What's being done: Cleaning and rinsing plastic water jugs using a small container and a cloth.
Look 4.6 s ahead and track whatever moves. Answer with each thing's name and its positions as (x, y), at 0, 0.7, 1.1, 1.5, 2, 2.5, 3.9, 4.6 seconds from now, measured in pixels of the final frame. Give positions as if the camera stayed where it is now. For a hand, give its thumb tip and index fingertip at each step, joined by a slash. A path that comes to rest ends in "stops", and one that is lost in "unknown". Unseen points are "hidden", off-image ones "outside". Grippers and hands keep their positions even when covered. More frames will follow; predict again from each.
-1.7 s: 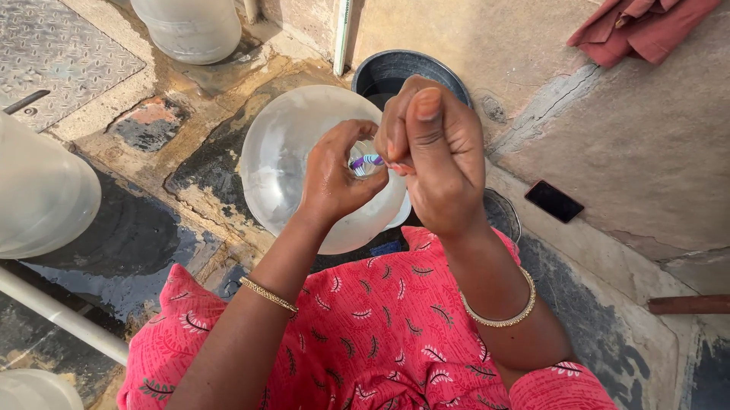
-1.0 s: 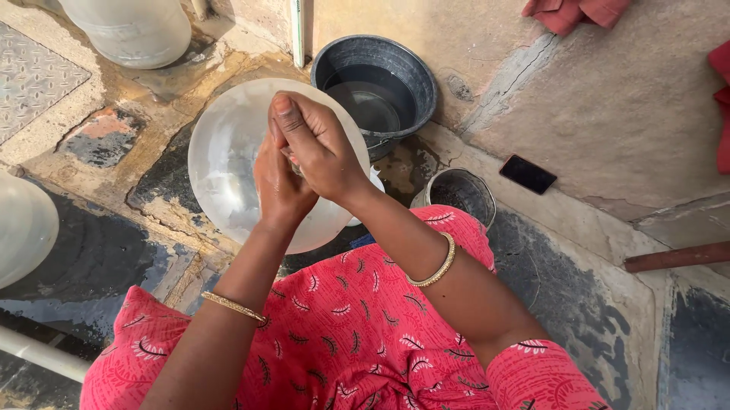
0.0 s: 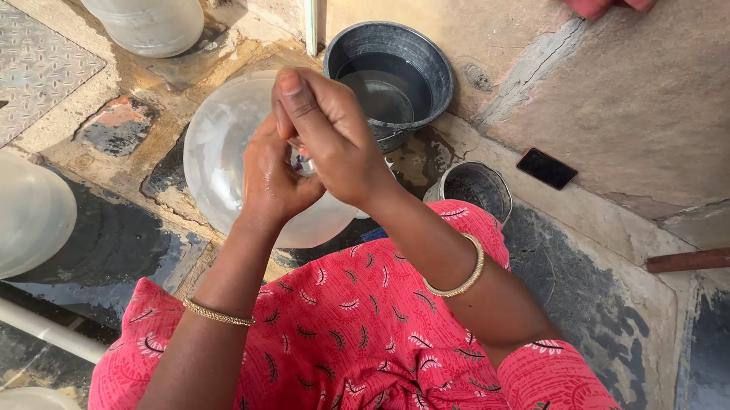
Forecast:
translucent plastic water jug: (274, 159) (271, 154) (288, 157) (287, 153) (283, 154) (281, 145) (266, 159) (255, 160)
purple and teal toothbrush: (303, 157) hidden hidden hidden hidden hidden (287, 130) (304, 129)
left hand: (331, 157)/(316, 133) (324, 144)/(298, 119) (315, 171)/(304, 127) (330, 157)/(317, 127) (332, 146)/(309, 123) (319, 140)/(297, 111) (314, 147)/(307, 136) (324, 162)/(305, 112)
right hand: (300, 85)/(301, 136) (262, 112)/(268, 148) (291, 105)/(282, 141) (302, 86)/(291, 138) (292, 99)/(292, 150) (274, 86)/(279, 127) (284, 95)/(273, 111) (310, 85)/(300, 104)

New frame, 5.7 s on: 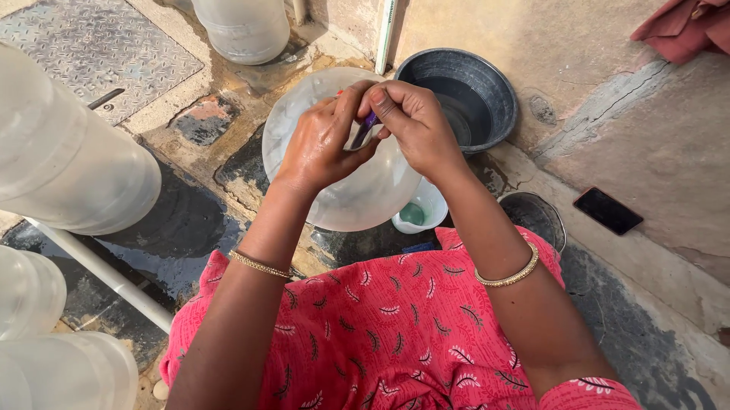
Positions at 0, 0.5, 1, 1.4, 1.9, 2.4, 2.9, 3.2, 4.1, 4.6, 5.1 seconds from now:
translucent plastic water jug: (343, 150) (349, 154) (330, 158) (327, 161) (338, 166) (344, 156) (357, 156) (352, 159) (352, 152) (322, 155) (321, 160)
purple and teal toothbrush: (367, 123) (376, 129) (356, 140) (369, 125) (366, 154) hidden hidden hidden hidden (352, 160) hidden
left hand: (378, 139)/(367, 82) (388, 154)/(368, 108) (369, 173)/(361, 117) (377, 164)/(364, 123) (385, 175)/(376, 135) (366, 161)/(358, 129) (374, 157)/(366, 134) (364, 148)/(357, 140) (381, 141)/(352, 122) (364, 171)/(360, 137) (369, 173)/(366, 147)
right hand: (374, 93)/(363, 113) (383, 97)/(373, 117) (360, 114)/(348, 129) (382, 90)/(364, 110) (373, 116)/(366, 132) (346, 134)/(344, 133) (344, 151)/(340, 146) (327, 159)/(328, 159) (347, 129)/(343, 130) (352, 131)/(350, 144) (342, 166)/(341, 165)

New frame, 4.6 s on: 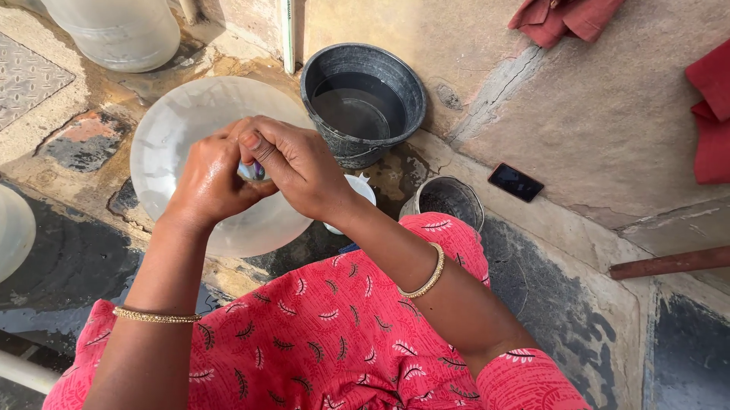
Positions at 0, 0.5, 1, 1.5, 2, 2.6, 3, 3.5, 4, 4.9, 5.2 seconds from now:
translucent plastic water jug: (226, 166) (225, 172) (225, 175) (226, 175) (237, 168) (248, 167) (244, 162) (218, 160) stops
purple and teal toothbrush: (255, 170) hidden hidden hidden hidden (260, 182) (261, 168) hidden hidden hidden (219, 179)
left hand: (277, 177)/(265, 142) (283, 179)/(274, 153) (275, 195)/(265, 165) (264, 184)/(254, 155) (287, 162)/(256, 134) (299, 169)/(275, 139) (288, 148)/(253, 130) (276, 168)/(265, 134) (277, 154)/(258, 144) (267, 159)/(263, 143) (264, 151)/(256, 142)
right hand: (247, 138)/(251, 152) (232, 180)/(235, 178) (234, 166)/(230, 163) (218, 188)/(215, 183) (234, 149)/(236, 151) (251, 155)/(260, 163) (248, 140)/(247, 142) (245, 146)/(241, 146) (227, 151)/(228, 150) (214, 186)/(206, 164) (213, 198)/(212, 181)

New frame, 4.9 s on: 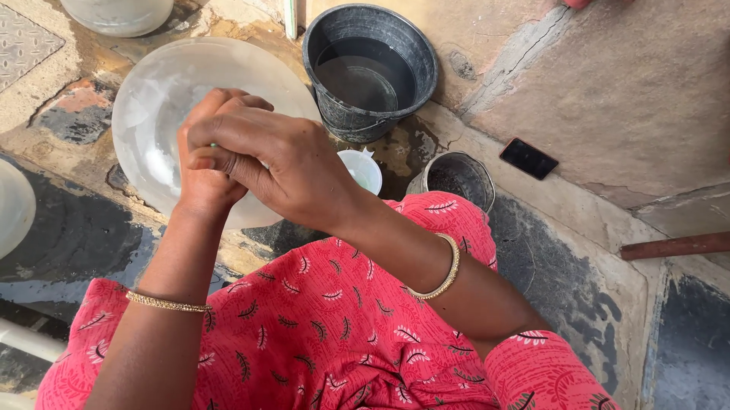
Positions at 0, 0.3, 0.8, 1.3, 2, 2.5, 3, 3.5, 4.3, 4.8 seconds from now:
translucent plastic water jug: (216, 133) (216, 135) (217, 137) (235, 135) (247, 132) (246, 129) (247, 130) (262, 138) (259, 137) (244, 138)
purple and teal toothbrush: hidden (216, 150) (221, 158) (225, 124) (262, 120) (231, 119) (248, 113) (255, 106) (242, 106) (268, 119)
left hand: (267, 132)/(262, 115) (264, 124)/(255, 115) (257, 129)/(243, 108) (259, 129)/(243, 103) (287, 132)/(267, 107) (285, 129)/(267, 107) (278, 125)/(260, 101) (287, 120)/(268, 102) (297, 125)/(262, 95) (285, 154)/(271, 100)
right hand: (211, 159)/(202, 135) (211, 171)/(208, 152) (215, 161)/(217, 148) (227, 137)/(226, 127) (234, 126)/(238, 120) (225, 132)/(232, 133) (239, 116)/(241, 119) (244, 116)/(243, 114) (234, 113)/(243, 125) (251, 103)/(252, 113)

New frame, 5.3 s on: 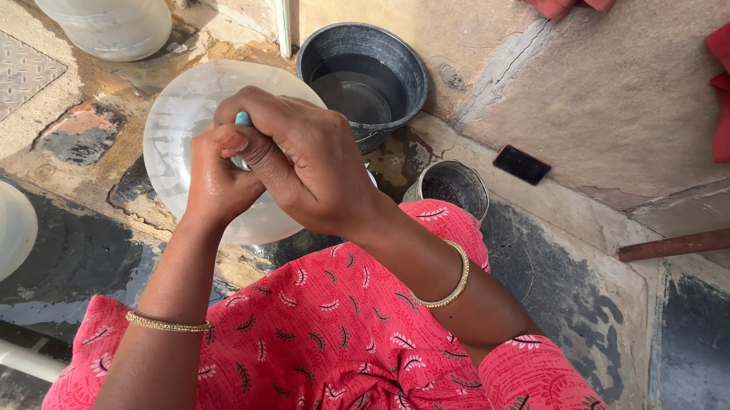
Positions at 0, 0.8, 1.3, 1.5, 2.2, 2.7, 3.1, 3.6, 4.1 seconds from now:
purple and teal toothbrush: (243, 122) (233, 132) (233, 123) (240, 123) (227, 140) (257, 134) (249, 142) (246, 143) (260, 145)
left hand: (279, 149)/(263, 136) (276, 143)/(261, 129) (283, 135)/(256, 116) (275, 135)/(247, 117) (281, 140)/(264, 126) (300, 150)/(273, 132) (289, 144)/(265, 127) (288, 147)/(254, 105) (289, 182)/(277, 121)
right hand: (217, 131)/(229, 133) (219, 146)/(228, 143) (221, 133)/(234, 134) (230, 130)/(237, 132) (208, 147)/(223, 146) (233, 115)/(245, 137) (234, 118)/(249, 139) (234, 120)/(245, 138) (247, 119)/(251, 138)

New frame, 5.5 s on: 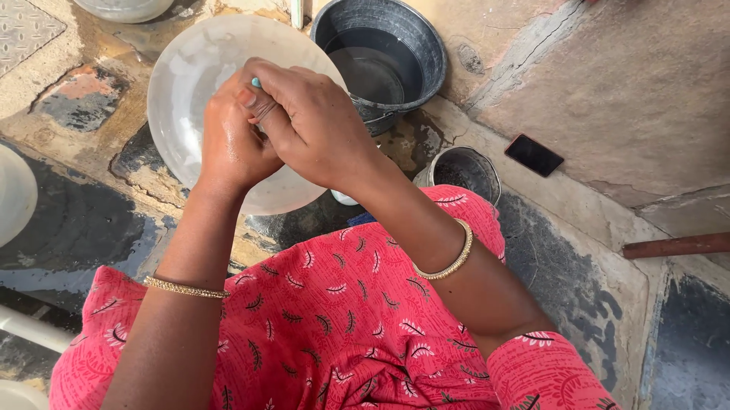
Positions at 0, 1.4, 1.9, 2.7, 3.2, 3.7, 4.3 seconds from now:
translucent plastic water jug: (249, 115) (254, 125) (266, 119) (264, 124) (263, 121) (265, 117) (264, 123)
purple and teal toothbrush: (257, 84) (268, 102) (253, 115) (278, 99) (268, 89) (261, 89) (262, 96)
left hand: (299, 112)/(280, 95) (299, 125)/(282, 103) (297, 117)/(275, 81) (308, 128)/(288, 108) (295, 121)/(279, 107) (290, 120)/(271, 98) (310, 120)/(290, 85)
right hand: (244, 95)/(256, 101) (256, 109)/(269, 115) (246, 119)/(252, 116) (254, 104)/(266, 112) (250, 94)/(263, 103) (250, 97)/(262, 101) (249, 103)/(262, 110)

